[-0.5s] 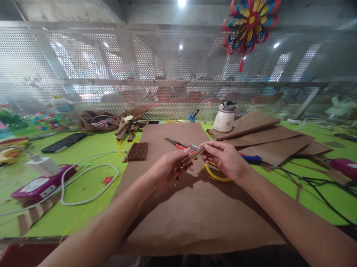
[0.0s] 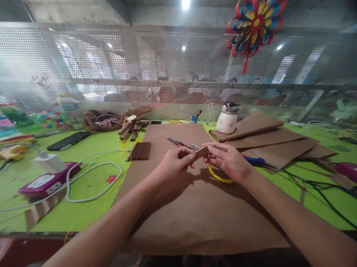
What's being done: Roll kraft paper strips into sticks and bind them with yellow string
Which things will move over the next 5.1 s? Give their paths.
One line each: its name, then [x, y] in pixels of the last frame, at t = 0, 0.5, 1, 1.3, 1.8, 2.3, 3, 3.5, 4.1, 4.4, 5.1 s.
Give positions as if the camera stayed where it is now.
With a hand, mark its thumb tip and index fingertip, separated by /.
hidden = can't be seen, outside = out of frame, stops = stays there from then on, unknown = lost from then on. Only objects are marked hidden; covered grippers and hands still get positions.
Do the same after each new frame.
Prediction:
pleated kraft paper strips: [200, 154] [200, 157] [196, 159] [196, 158] [194, 158] [194, 156] [197, 153] [194, 151] [193, 150] [191, 150] [206, 172]
left hand: [198, 155]/[198, 158] [199, 156]/[197, 161] [197, 156]/[195, 164] [195, 156]/[193, 161] [192, 150]/[188, 156] [190, 147]/[185, 154] [188, 149]/[186, 155] [185, 151]/[186, 152] [184, 150]/[183, 153] [184, 150]/[184, 152] [194, 152]/[192, 157]
right hand: [208, 150]/[203, 148] [204, 154]/[202, 157] [203, 155]/[202, 158] [201, 158]/[201, 161] [198, 165]/[201, 166] [197, 163]/[201, 166] [200, 158]/[205, 161] [200, 156]/[203, 159] [209, 151]/[213, 156] [200, 148]/[198, 150] [208, 166]/[204, 165]

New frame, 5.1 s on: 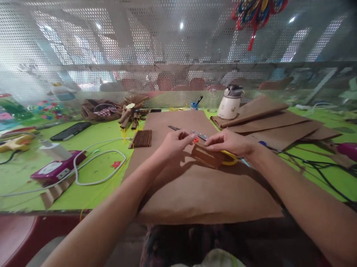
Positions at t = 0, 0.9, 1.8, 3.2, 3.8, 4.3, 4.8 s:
pleated kraft paper strips: [206, 155] [198, 139] [179, 126] [174, 113] stops
scissors with yellow and red handles: [222, 154] [222, 154] [214, 146] [192, 142] [189, 142] [191, 142] [194, 144]
left hand: [195, 137]/[193, 142] [194, 134]/[189, 142] [177, 129]/[178, 133] [169, 118]/[173, 120] [170, 118]/[173, 123] [169, 117]/[170, 125] [168, 117]/[170, 126]
right hand: [208, 150]/[205, 149] [203, 142]/[207, 146] [218, 147]/[214, 140] [188, 151]/[190, 147] [188, 149]/[189, 148] stops

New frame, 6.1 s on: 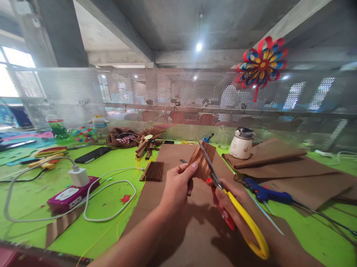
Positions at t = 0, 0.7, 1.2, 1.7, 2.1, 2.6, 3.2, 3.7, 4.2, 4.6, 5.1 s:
pleated kraft paper strips: [201, 161] [202, 160] [203, 161] [202, 161] [202, 162] [202, 161] [201, 165] [206, 182] [203, 186] [209, 186] [209, 185]
scissors with yellow and red handles: [224, 191] [224, 190] [224, 190] [224, 190] [224, 191] [223, 190] [227, 171] [248, 181] stops
left hand: [198, 163]/[196, 175] [199, 164]/[199, 177] [201, 165]/[201, 178] [202, 165]/[198, 179] [202, 165]/[198, 179] [201, 165]/[198, 180] [200, 166]/[196, 177] [212, 185]/[206, 192] [212, 186]/[212, 190] [215, 186]/[215, 195] [210, 182]/[204, 187]
right hand: [235, 212]/[225, 198] [215, 193]/[211, 184] [220, 206]/[216, 194] [223, 192]/[218, 184] [230, 206]/[224, 200] [213, 194]/[210, 191] [224, 176]/[223, 172] [216, 173]/[211, 184] unknown

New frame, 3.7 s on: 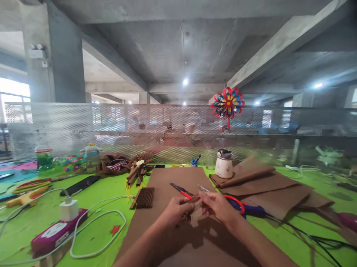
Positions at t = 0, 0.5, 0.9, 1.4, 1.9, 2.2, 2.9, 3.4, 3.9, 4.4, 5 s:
pleated kraft paper strips: [193, 202] [190, 207] [195, 206] [195, 205] [196, 205] [195, 205] [195, 206] [196, 206] [196, 206] [200, 203] [199, 205]
left hand: [197, 204]/[193, 212] [197, 205]/[199, 211] [200, 205]/[201, 214] [195, 202]/[192, 208] [197, 206]/[197, 216] [197, 208]/[198, 217] [203, 215]/[206, 221] unknown

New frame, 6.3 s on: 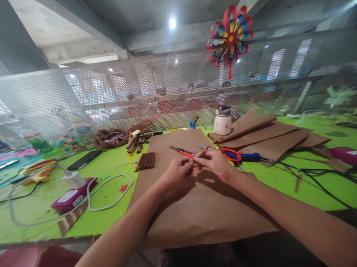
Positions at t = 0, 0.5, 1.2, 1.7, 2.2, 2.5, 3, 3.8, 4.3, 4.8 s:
pleated kraft paper strips: [195, 165] [194, 164] [193, 165] [197, 157] [194, 161] [198, 152] [195, 154] [192, 155] [196, 158] [199, 160]
left hand: [195, 163]/[196, 171] [193, 168]/[193, 174] [195, 164]/[194, 169] [183, 153]/[189, 152] [190, 151]/[199, 153] [196, 160]/[201, 161] [198, 162]/[197, 159] [198, 162]/[196, 161] [202, 164]/[199, 165] [203, 168]/[204, 167]
right hand: [195, 159]/[194, 162] [195, 164]/[194, 167] [195, 162]/[194, 166] [197, 162]/[196, 163] [190, 166]/[193, 168] [196, 158]/[197, 159] [204, 146]/[196, 152] [200, 148]/[192, 155] [197, 151]/[197, 162] [197, 153]/[203, 165]

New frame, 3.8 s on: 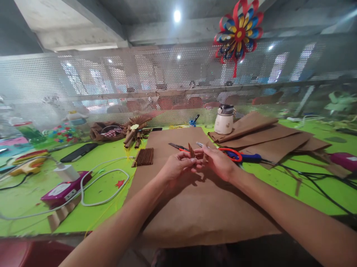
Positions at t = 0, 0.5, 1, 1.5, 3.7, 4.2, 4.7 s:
pleated kraft paper strips: [192, 153] [197, 156] [200, 159] [196, 161] [160, 147] [190, 155] [196, 162]
left hand: [199, 160]/[197, 159] [203, 163]/[199, 163] [204, 166]/[205, 166] [200, 163]/[202, 158] [173, 148]/[171, 149] [203, 161]/[207, 163] [210, 169]/[209, 175]
right hand: [202, 146]/[193, 153] [199, 149]/[197, 161] [198, 151]/[203, 164] [200, 151]/[195, 156] unknown

